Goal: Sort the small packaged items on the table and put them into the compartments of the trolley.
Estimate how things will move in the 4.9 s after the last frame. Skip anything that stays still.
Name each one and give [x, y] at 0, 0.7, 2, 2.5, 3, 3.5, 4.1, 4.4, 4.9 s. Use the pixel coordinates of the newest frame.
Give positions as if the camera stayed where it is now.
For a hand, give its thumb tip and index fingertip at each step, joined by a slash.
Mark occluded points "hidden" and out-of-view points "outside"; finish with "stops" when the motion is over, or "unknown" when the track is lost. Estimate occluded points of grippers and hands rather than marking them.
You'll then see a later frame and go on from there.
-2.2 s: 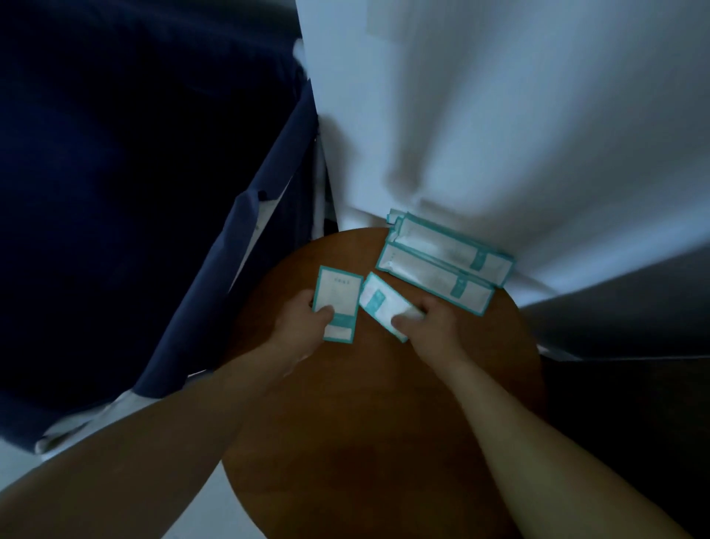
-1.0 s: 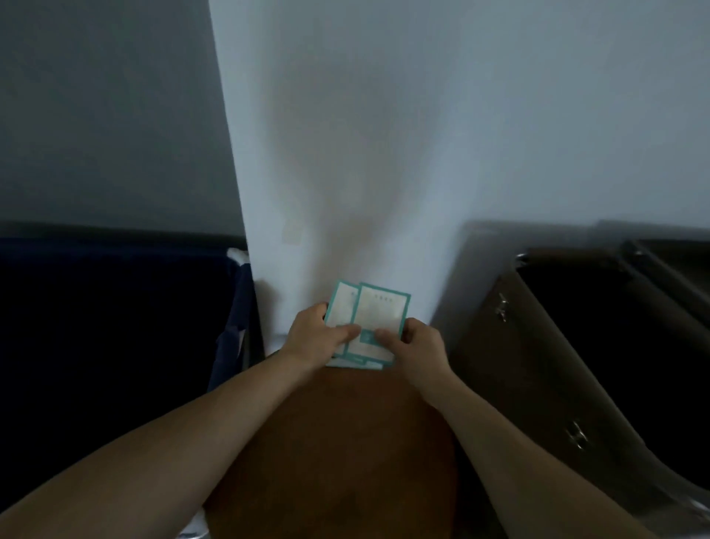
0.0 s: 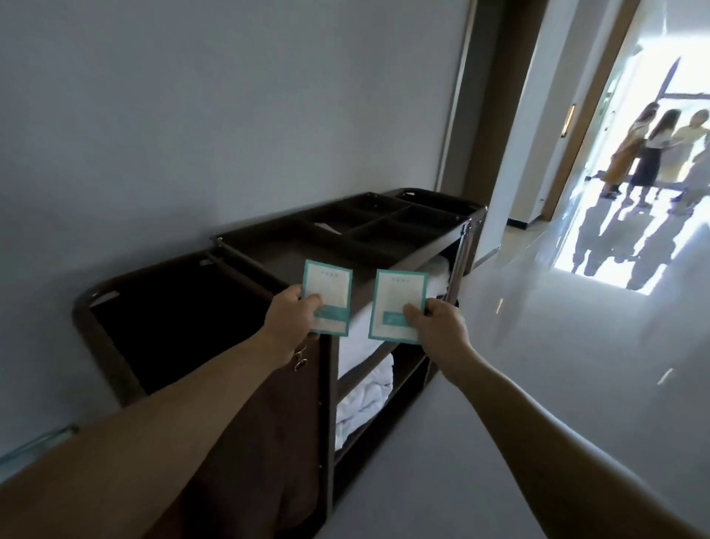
small white and teal sachet: [327, 298] [442, 233] [381, 184] [368, 186] [370, 186] [377, 186] [375, 207] [373, 210] [382, 201]
small white and teal sachet: [398, 306] [488, 247] [403, 190] [373, 202] [373, 207] [388, 195] [388, 195] [388, 195] hidden
left hand: [318, 297]/[324, 296] [435, 232]/[437, 233] [368, 190]/[368, 192] [354, 196]/[352, 197] [354, 196]/[355, 197] [364, 193]/[366, 194] [355, 194]/[358, 196] [350, 197]/[353, 200] [353, 214]/[332, 205]
right hand: [407, 305]/[406, 314] [494, 247]/[494, 253] [398, 194]/[398, 197] [367, 210]/[369, 213] [368, 212]/[367, 211] [366, 194]/[370, 199] [372, 209]/[373, 212] [374, 210]/[371, 210] [357, 205]/[344, 202]

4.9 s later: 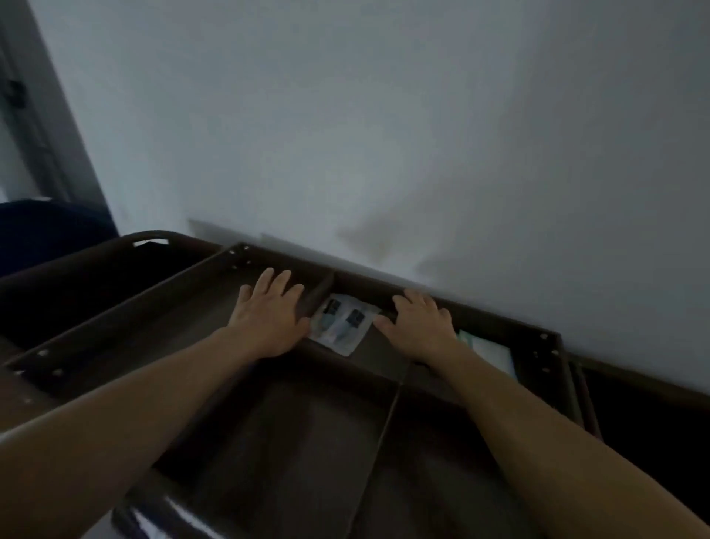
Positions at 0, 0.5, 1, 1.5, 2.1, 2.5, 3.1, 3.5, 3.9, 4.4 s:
long white and teal packet: hidden hidden hidden hidden hidden hidden [141, 307] [141, 307] [132, 311] [122, 295]
left hand: [310, 315]/[301, 279] outside outside outside outside outside [87, 293]/[96, 289] [117, 310]/[126, 306] [117, 310]/[124, 309] [128, 296]/[130, 301]
right hand: [376, 313]/[396, 297] [33, 344]/[86, 300] outside outside outside outside/[28, 273] [127, 298]/[148, 297] [154, 312]/[173, 303] [146, 320]/[159, 313] [129, 314]/[130, 309]

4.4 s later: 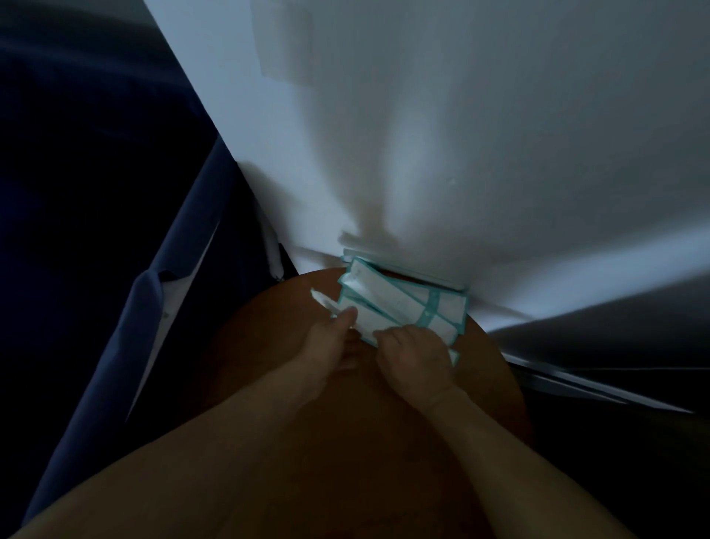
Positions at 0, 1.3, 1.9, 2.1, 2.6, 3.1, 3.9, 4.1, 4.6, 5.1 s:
long white and teal packet: [357, 323] [311, 377] outside outside hidden hidden hidden hidden hidden hidden
long white and teal packet: [399, 302] [362, 339] outside hidden hidden hidden hidden hidden hidden hidden
left hand: [357, 312]/[364, 321] [305, 358]/[305, 352] outside unknown
right hand: [383, 352]/[384, 346] [369, 358]/[379, 333] outside unknown

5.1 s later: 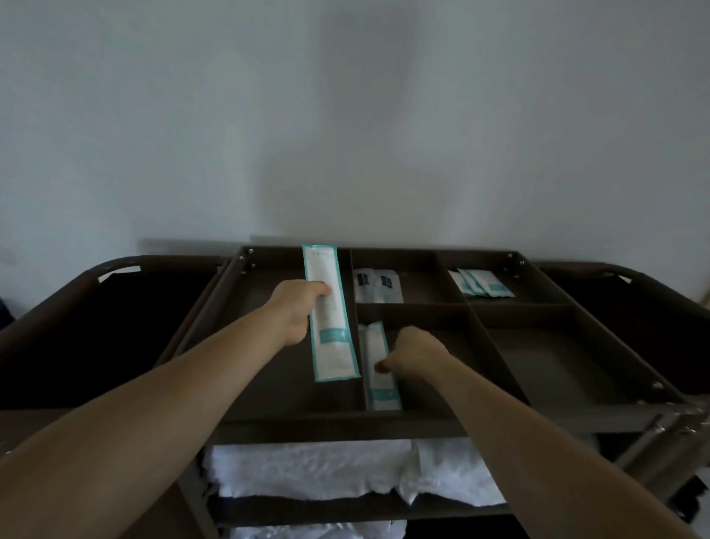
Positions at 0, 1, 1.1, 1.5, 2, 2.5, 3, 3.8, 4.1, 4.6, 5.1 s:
long white and teal packet: [330, 313] [377, 369] [377, 369] [377, 369] [377, 369] hidden hidden hidden hidden hidden hidden
long white and teal packet: [378, 366] [411, 363] [406, 363] [401, 366] [407, 380] hidden hidden hidden hidden hidden hidden
long white and teal packet: hidden hidden hidden hidden hidden hidden [99, 390] [99, 390] [99, 390] [93, 392] [99, 420]
left hand: [329, 294]/[327, 289] [336, 288]/[341, 291] [335, 290]/[340, 294] [326, 309]/[328, 316] [261, 322]/[246, 301] outside outside outside outside outside/[1, 374] [45, 386]/[48, 387]
right hand: [371, 365]/[392, 361] [410, 372]/[427, 377] [406, 375]/[422, 379] [404, 383]/[422, 377] [348, 342]/[368, 323] [11, 392]/[51, 331] outside outside outside [45, 376]/[74, 372] [70, 398]/[91, 392]

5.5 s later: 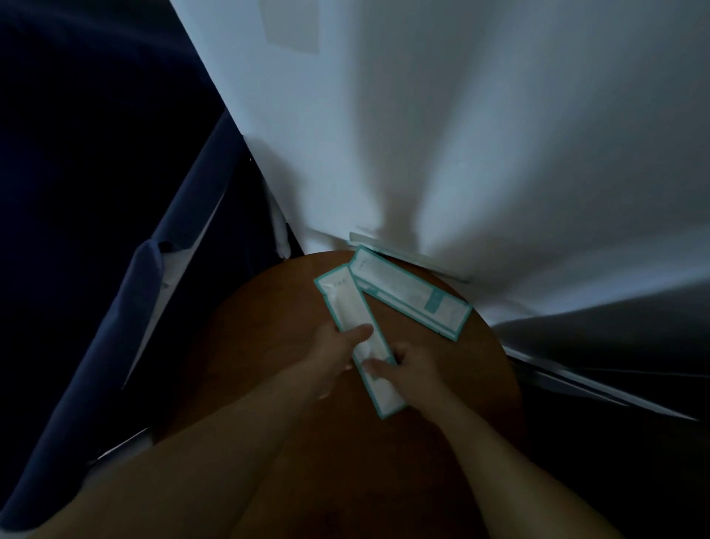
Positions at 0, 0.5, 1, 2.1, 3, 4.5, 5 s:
long white and teal packet: [361, 337] [350, 357] [338, 357] outside hidden hidden hidden
long white and teal packet: [410, 291] [398, 286] [388, 306] hidden hidden hidden hidden
long white and teal packet: hidden [375, 293] [408, 299] hidden hidden hidden hidden
left hand: [370, 328]/[363, 323] [347, 335]/[350, 332] [330, 340]/[333, 334] unknown
right hand: [361, 365]/[371, 366] [417, 310]/[432, 288] [398, 338]/[413, 324] unknown

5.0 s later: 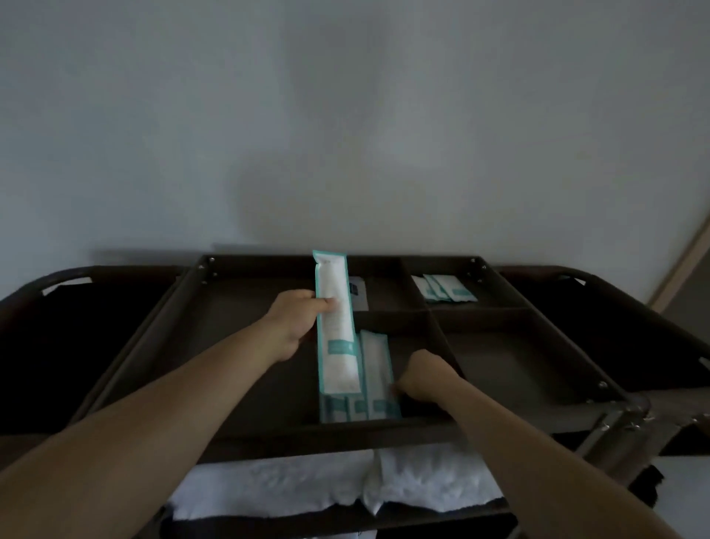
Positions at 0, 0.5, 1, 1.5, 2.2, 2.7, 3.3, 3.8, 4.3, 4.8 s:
long white and teal packet: [337, 323] [390, 341] [396, 370] [395, 368] hidden hidden hidden hidden hidden hidden
long white and teal packet: [379, 374] [435, 396] [435, 396] [435, 396] hidden hidden hidden hidden hidden hidden
left hand: [337, 304]/[336, 304] [374, 320]/[377, 324] [352, 319]/[354, 327] [297, 338]/[273, 315] outside outside outside outside outside outside
right hand: [389, 388]/[410, 388] [383, 344]/[394, 346] [390, 387]/[406, 378] [384, 374]/[392, 353] outside outside outside outside outside/[11, 356] [48, 371]/[64, 361]

